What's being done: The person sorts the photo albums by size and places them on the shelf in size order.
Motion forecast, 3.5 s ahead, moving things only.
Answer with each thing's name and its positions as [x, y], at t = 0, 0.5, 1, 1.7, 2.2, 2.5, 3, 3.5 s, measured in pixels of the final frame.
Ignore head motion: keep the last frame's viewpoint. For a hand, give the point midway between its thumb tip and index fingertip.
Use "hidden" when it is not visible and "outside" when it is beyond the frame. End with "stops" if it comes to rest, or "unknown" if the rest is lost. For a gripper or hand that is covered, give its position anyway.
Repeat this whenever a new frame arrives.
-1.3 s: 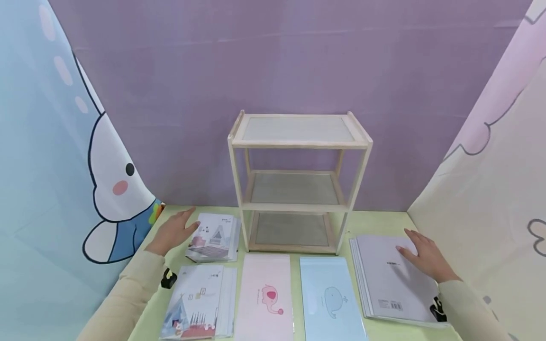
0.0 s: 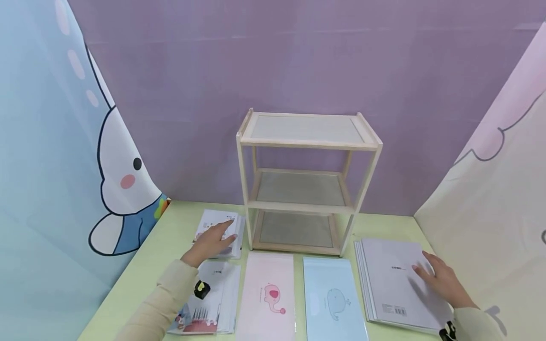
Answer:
left hand: [232, 229] [247, 233] [251, 239] [277, 243] [298, 250] [308, 255] [321, 263] [335, 265]
right hand: [419, 259] [421, 262] [421, 265] [426, 270] [428, 276] [429, 277] [430, 280] [428, 282]

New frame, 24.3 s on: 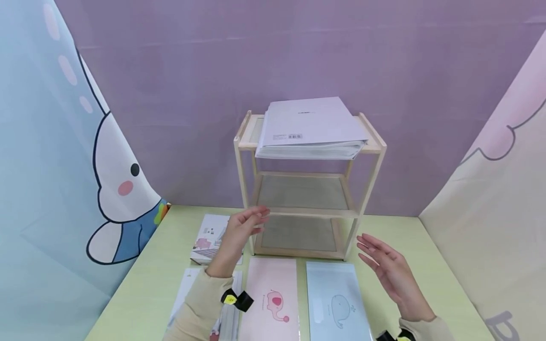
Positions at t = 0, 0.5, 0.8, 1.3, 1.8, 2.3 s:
left hand: [262, 212] [263, 223] [266, 229] [270, 240] [275, 251] [280, 262]
right hand: [365, 245] [363, 255] [361, 259] [363, 270] [367, 281] [369, 289]

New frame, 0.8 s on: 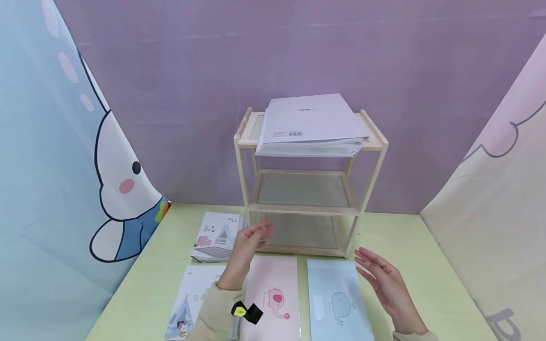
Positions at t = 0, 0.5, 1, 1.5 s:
left hand: [266, 227] [270, 238] [276, 249] [281, 260]
right hand: [362, 257] [364, 267] [368, 279] [370, 287]

